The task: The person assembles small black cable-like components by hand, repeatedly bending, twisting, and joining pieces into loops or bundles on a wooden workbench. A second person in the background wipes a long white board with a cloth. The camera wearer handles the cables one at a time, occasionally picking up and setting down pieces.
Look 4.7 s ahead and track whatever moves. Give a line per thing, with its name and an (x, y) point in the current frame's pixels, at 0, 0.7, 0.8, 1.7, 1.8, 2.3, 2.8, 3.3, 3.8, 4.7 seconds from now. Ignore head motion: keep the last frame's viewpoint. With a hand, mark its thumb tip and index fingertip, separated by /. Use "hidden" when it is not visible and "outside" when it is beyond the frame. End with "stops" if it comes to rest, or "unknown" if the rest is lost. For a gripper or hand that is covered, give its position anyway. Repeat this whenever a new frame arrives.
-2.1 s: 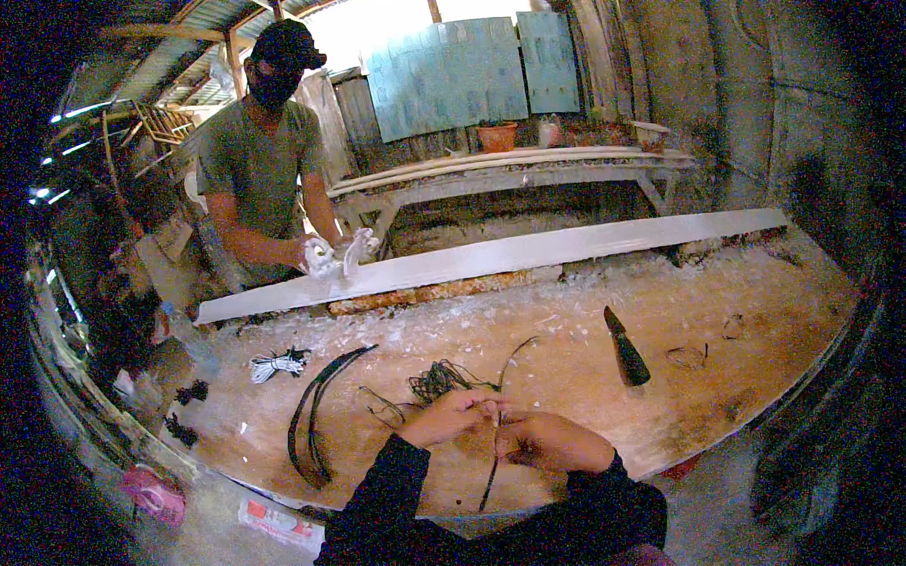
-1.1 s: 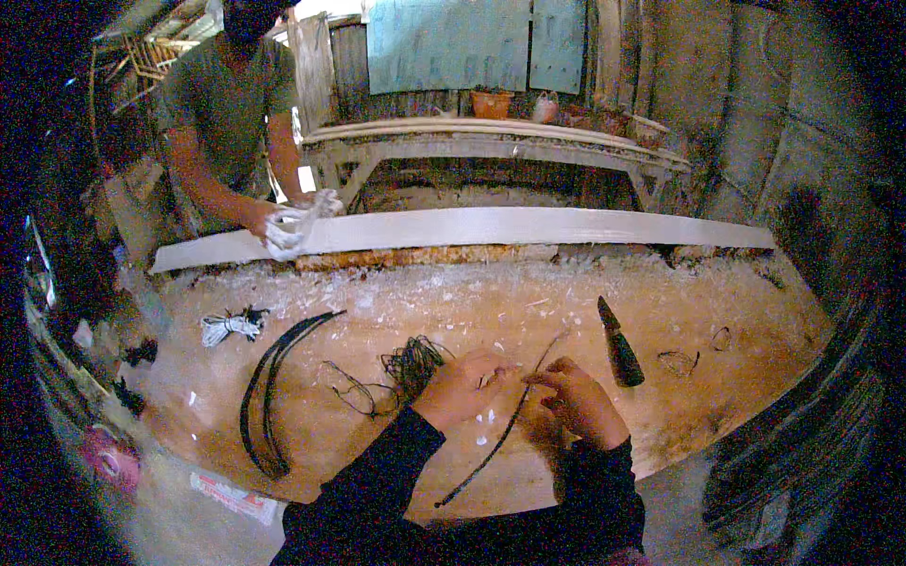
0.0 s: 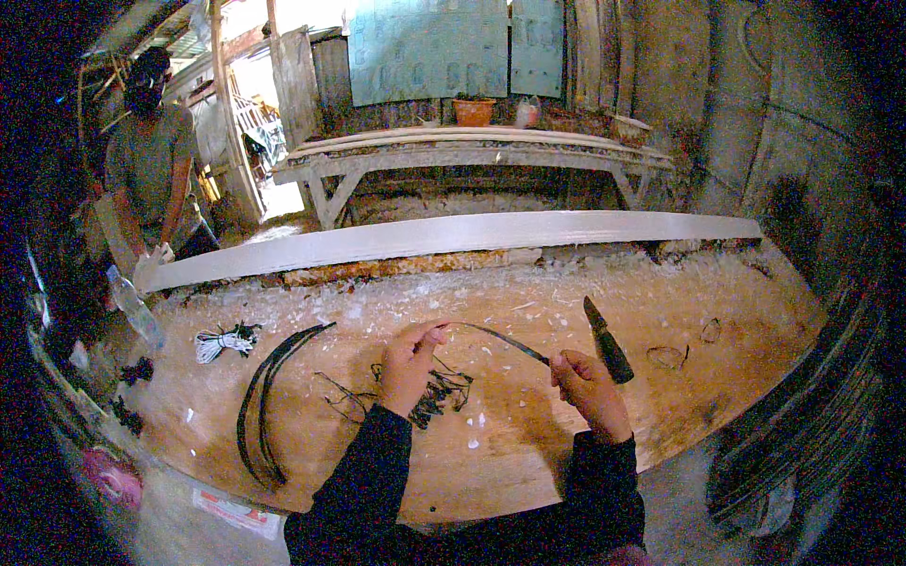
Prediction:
thin black plastic strip: (521, 347) (569, 337) (567, 332) (505, 325) (492, 329) (506, 323) (509, 319) (521, 361) (458, 333) (483, 315)
left hand: (437, 332)/(446, 321) (462, 362)/(466, 356) (465, 363)/(468, 358) (497, 378)/(498, 371) (496, 380)/(496, 372) (500, 384)/(500, 375) (498, 379)/(502, 375) (502, 383)/(500, 371) (490, 366)/(479, 352) (200, 460)/(184, 452)
right hand: (558, 354)/(555, 374) (680, 352)/(680, 314) (671, 353)/(672, 318) (508, 379)/(514, 373) (508, 379)/(510, 368) (508, 380)/(508, 370) (507, 381)/(510, 370) (511, 380)/(515, 375) (503, 382)/(512, 378) (505, 374)/(502, 368)

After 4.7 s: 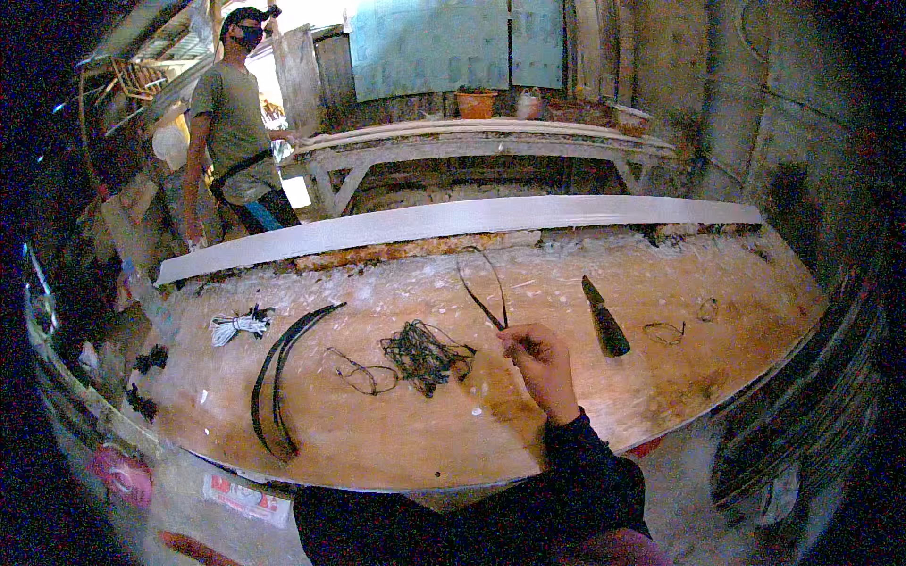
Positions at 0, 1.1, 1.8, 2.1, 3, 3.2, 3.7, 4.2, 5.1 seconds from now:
thin black plastic strip: (484, 289) (481, 327) (481, 298) (498, 307) (484, 307) (481, 311) (478, 315) (481, 305) (426, 305)
left hand: (215, 431)/(199, 425) (479, 349)/(479, 344) (483, 356)/(483, 340) (481, 350)/(482, 324) (480, 348)/(480, 327) (479, 344)/(477, 321) (477, 344)/(470, 318) (472, 341)/(469, 322) (464, 338)/(462, 337)
right hand: (506, 344)/(503, 339) (506, 364)/(484, 339) (498, 360)/(482, 338) (497, 358)/(490, 341) (503, 356)/(495, 343) (503, 355)/(495, 343) (496, 359)/(490, 342) (492, 364)/(483, 352) (486, 360)/(490, 353)

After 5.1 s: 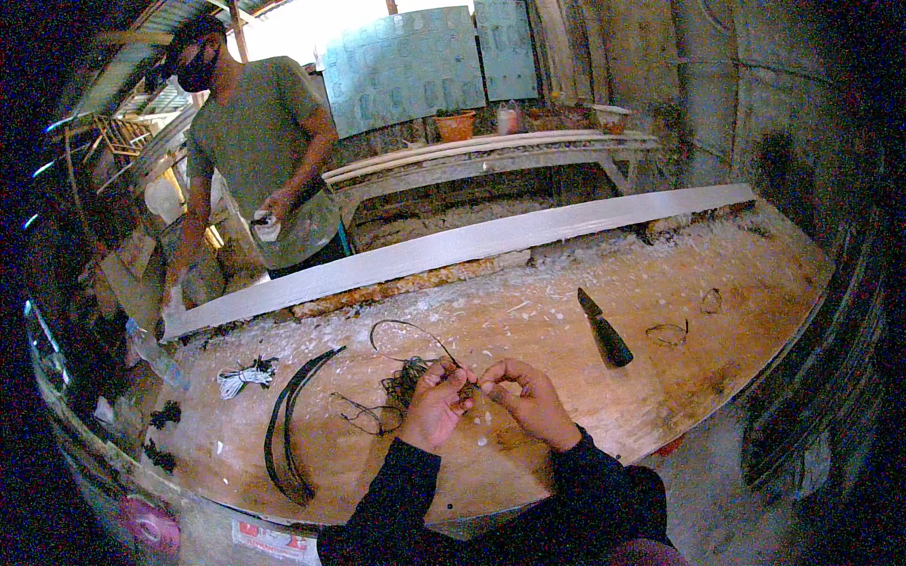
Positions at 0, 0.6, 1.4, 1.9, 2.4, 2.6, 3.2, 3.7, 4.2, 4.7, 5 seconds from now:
thin black plastic strip: (418, 344) (499, 327) (527, 337) (521, 350) (525, 348) (539, 340) (538, 341) (510, 353) (488, 379) (495, 369) (516, 356)
left hand: (460, 371)/(458, 370) (469, 381)/(471, 360) (477, 382)/(472, 365) (488, 389)/(474, 366) (487, 384)/(457, 355) (484, 381)/(451, 350) (481, 384)/(470, 364) (481, 381)/(450, 347) (479, 378)/(476, 374) stops
right hand: (484, 391)/(487, 384) (497, 397)/(487, 389) (496, 387)/(489, 378) (494, 377)/(499, 376) (495, 374)/(500, 369) (497, 373)/(497, 368) (494, 381)/(492, 369) (488, 381)/(490, 375) (495, 380)/(488, 381) (499, 378)/(497, 376) (492, 382)/(487, 376)

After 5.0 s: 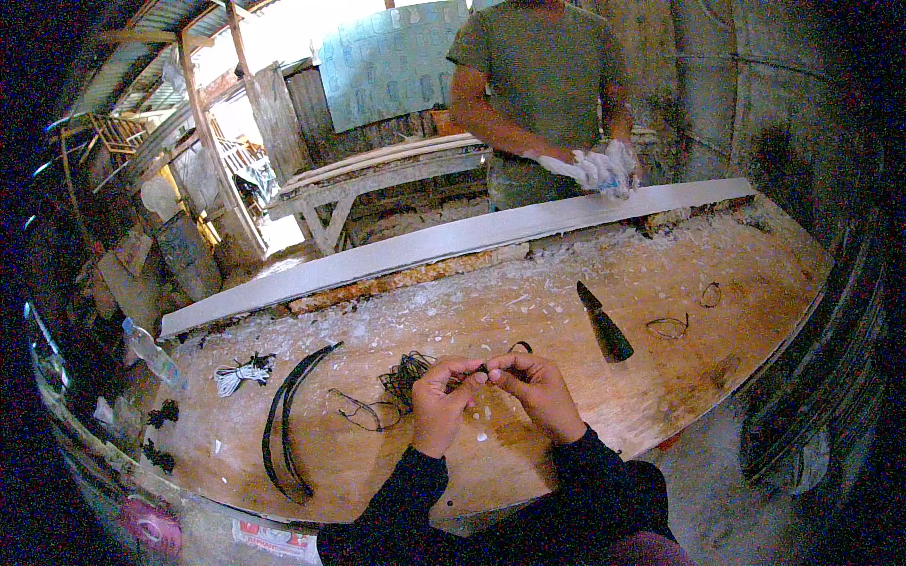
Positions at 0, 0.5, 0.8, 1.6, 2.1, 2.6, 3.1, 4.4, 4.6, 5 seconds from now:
thin black plastic strip: (515, 351) (518, 344) (512, 342) (501, 342) (504, 341) (508, 345) (500, 350) (499, 368) (502, 372) (486, 355)
left hand: (482, 375)/(480, 365) (486, 380)/(484, 368) (483, 379)/(484, 370) (469, 370)/(471, 367) (458, 364)/(459, 359) (470, 374)/(475, 370) (461, 368)/(464, 368) (516, 411)/(499, 353) (500, 393)/(492, 347) (459, 364)/(455, 348)
right hand: (491, 377)/(487, 371) (490, 377)/(490, 370) (488, 378)/(485, 365) (486, 377)/(484, 365) (485, 373)/(493, 359) (478, 383)/(478, 368) (473, 385)/(479, 386) (503, 366)/(503, 345) (517, 355)/(513, 336) (533, 354)/(520, 345)

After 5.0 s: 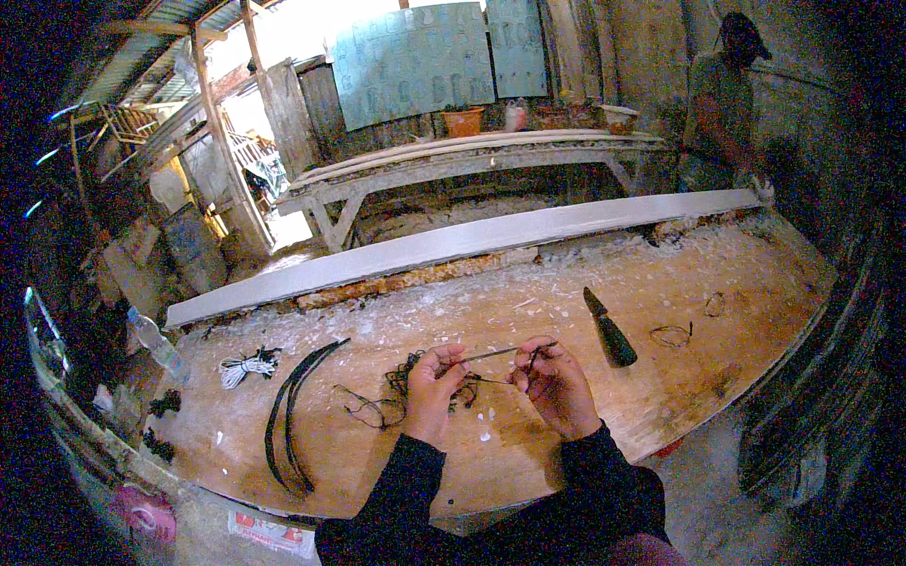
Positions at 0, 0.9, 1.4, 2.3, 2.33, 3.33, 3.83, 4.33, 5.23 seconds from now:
thin black plastic strip: (493, 357) (543, 387) (498, 358) (504, 373) (508, 370) (456, 406) (505, 406) (525, 377) (445, 402)
left hand: (465, 365)/(461, 349) (530, 428)/(528, 382) (455, 362)/(447, 361) (480, 380)/(468, 367) (485, 382)/(472, 367) (439, 357)/(431, 352) (489, 390)/(492, 382) (500, 417)/(494, 413) (445, 361)/(443, 357)
right hand: (539, 357)/(527, 347) (551, 349)/(552, 324) (532, 360)/(536, 350) (510, 407)/(514, 400) (512, 400)/(517, 393) (486, 447)/(475, 438) (525, 434)/(525, 423) (546, 343)/(544, 328) (465, 449)/(460, 438)

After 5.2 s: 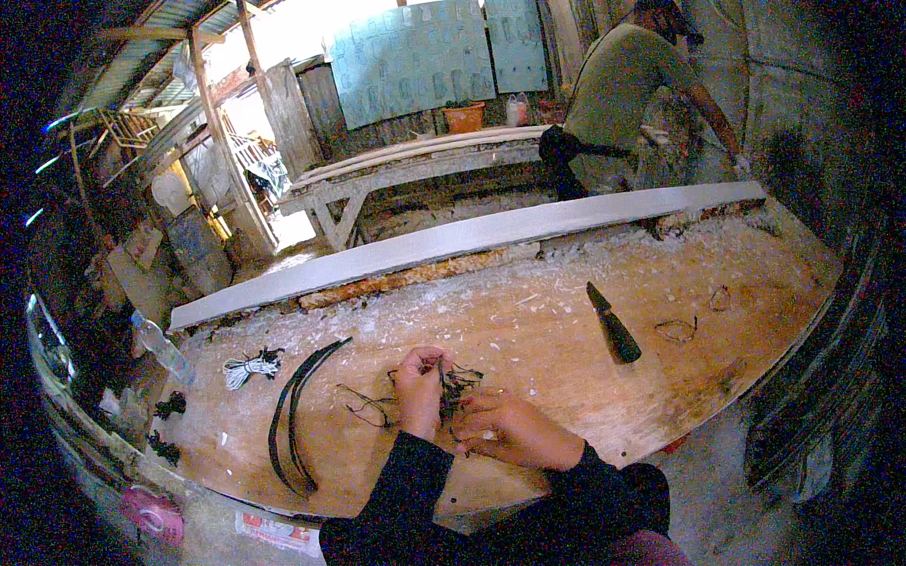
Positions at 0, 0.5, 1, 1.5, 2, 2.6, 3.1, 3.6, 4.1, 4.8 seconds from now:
thin black plastic strip: (447, 400) (516, 379) (527, 378) (454, 414) (465, 413) (534, 386) (479, 372) (483, 406) (510, 376) (517, 370)
left hand: (447, 359)/(445, 355) (506, 400)/(497, 395) (505, 409)/(494, 408) (435, 360)/(433, 358) (466, 368)/(467, 364) (519, 443)/(507, 433) (448, 359)/(438, 366) (465, 366)/(463, 367) (505, 397)/(499, 397) (497, 401)/(483, 405)
right hand: (467, 448)/(461, 436) (529, 361)/(534, 358) (558, 337)/(558, 327) (472, 452)/(466, 444) (480, 453)/(476, 447) (551, 344)/(554, 341) (514, 391)/(510, 383) (496, 436)/(493, 430) (521, 368)/(533, 372) (546, 337)/(544, 329)

